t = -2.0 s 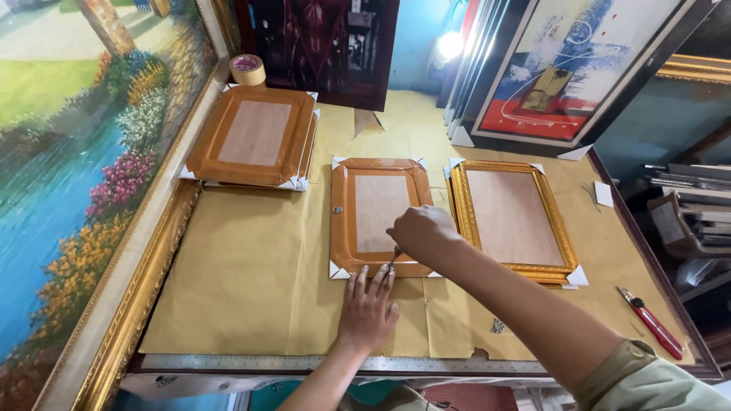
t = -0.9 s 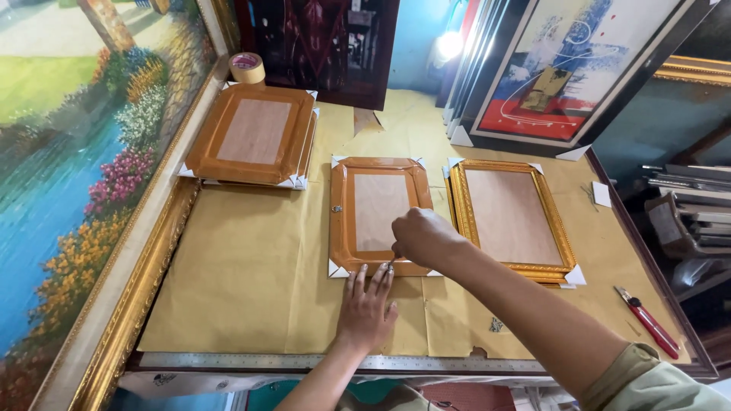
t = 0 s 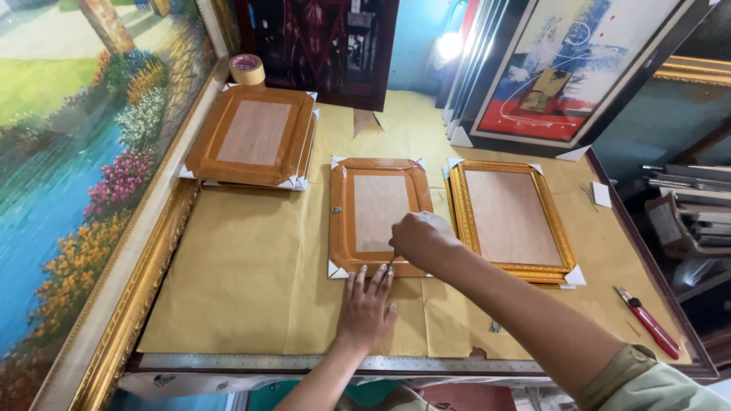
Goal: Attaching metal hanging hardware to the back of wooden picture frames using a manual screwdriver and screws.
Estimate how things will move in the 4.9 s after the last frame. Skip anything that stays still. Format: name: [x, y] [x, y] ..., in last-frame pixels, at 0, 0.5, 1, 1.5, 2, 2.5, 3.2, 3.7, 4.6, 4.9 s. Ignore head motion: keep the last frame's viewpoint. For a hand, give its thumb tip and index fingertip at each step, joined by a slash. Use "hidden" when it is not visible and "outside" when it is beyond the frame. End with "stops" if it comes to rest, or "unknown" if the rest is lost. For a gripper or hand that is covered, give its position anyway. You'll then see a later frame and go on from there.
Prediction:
right hand: [396, 247]/[410, 247] [409, 241]/[377, 243] [428, 229]/[413, 227] [421, 239]/[398, 257] [410, 238]/[402, 235] [406, 238]/[386, 257] [395, 247]/[393, 231] [397, 261]/[372, 202] [417, 236]/[385, 253] [385, 233]/[424, 227]

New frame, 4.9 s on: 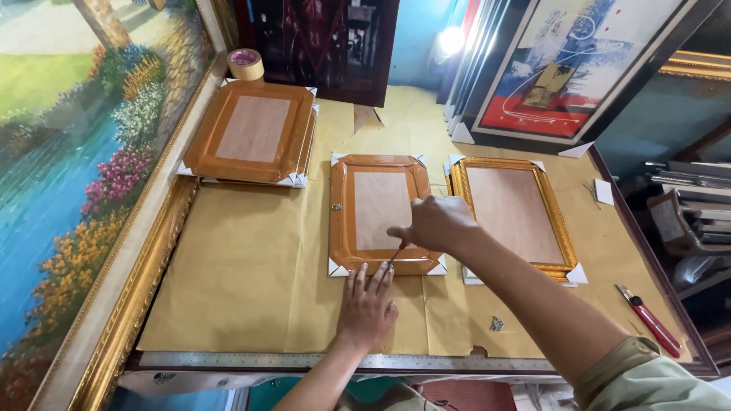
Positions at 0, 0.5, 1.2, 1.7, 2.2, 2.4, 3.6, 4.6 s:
right hand: [386, 232]/[425, 226] [398, 248]/[401, 236] [403, 247]/[406, 227] [423, 232]/[401, 249] [428, 234]/[401, 216] [397, 228]/[403, 221] [398, 250]/[403, 239] [397, 247]/[405, 245]

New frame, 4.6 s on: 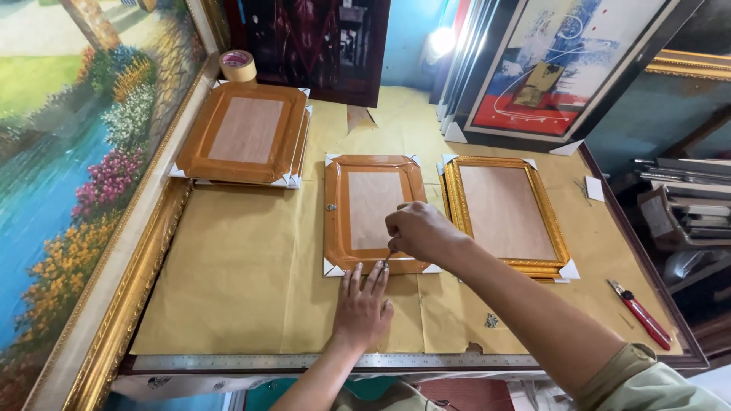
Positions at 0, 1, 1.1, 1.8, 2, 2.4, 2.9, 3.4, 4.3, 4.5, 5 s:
right hand: [392, 245]/[400, 243] [399, 245]/[402, 227] [405, 241]/[400, 240] [426, 231]/[405, 226] [395, 234]/[400, 229] [426, 229]/[387, 232] [400, 231]/[408, 223] [405, 239]/[374, 220] [422, 229]/[395, 245] [372, 253]/[384, 189] [396, 236]/[400, 224]

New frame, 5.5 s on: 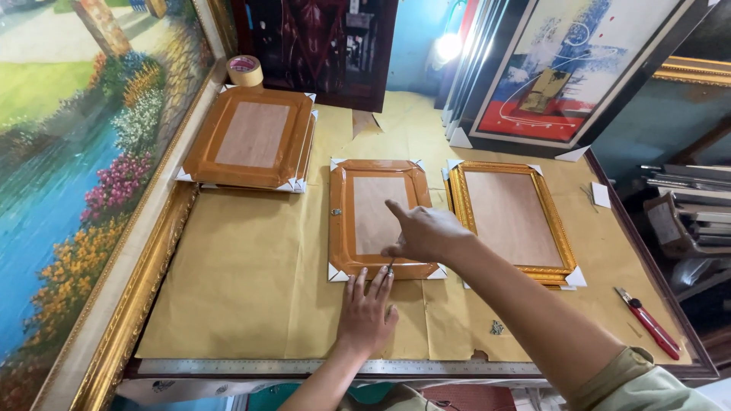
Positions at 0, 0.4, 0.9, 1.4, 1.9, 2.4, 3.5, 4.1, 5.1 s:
right hand: [380, 255]/[387, 200] [395, 231]/[406, 228] [417, 237]/[376, 241] [420, 236]/[407, 237] [423, 226]/[391, 239] [426, 238]/[412, 233] [419, 237]/[423, 230] [385, 269]/[381, 198] [403, 262]/[380, 193]

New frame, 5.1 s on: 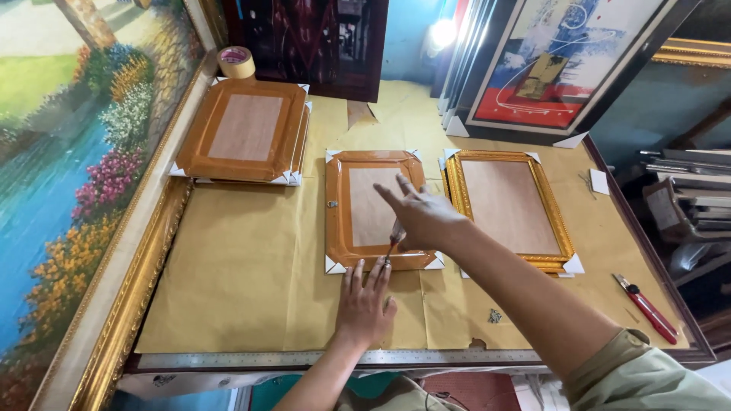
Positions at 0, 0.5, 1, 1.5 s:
right hand: [400, 252]/[375, 183] [396, 223]/[409, 221] [408, 226]/[373, 222] [418, 234]/[404, 231]

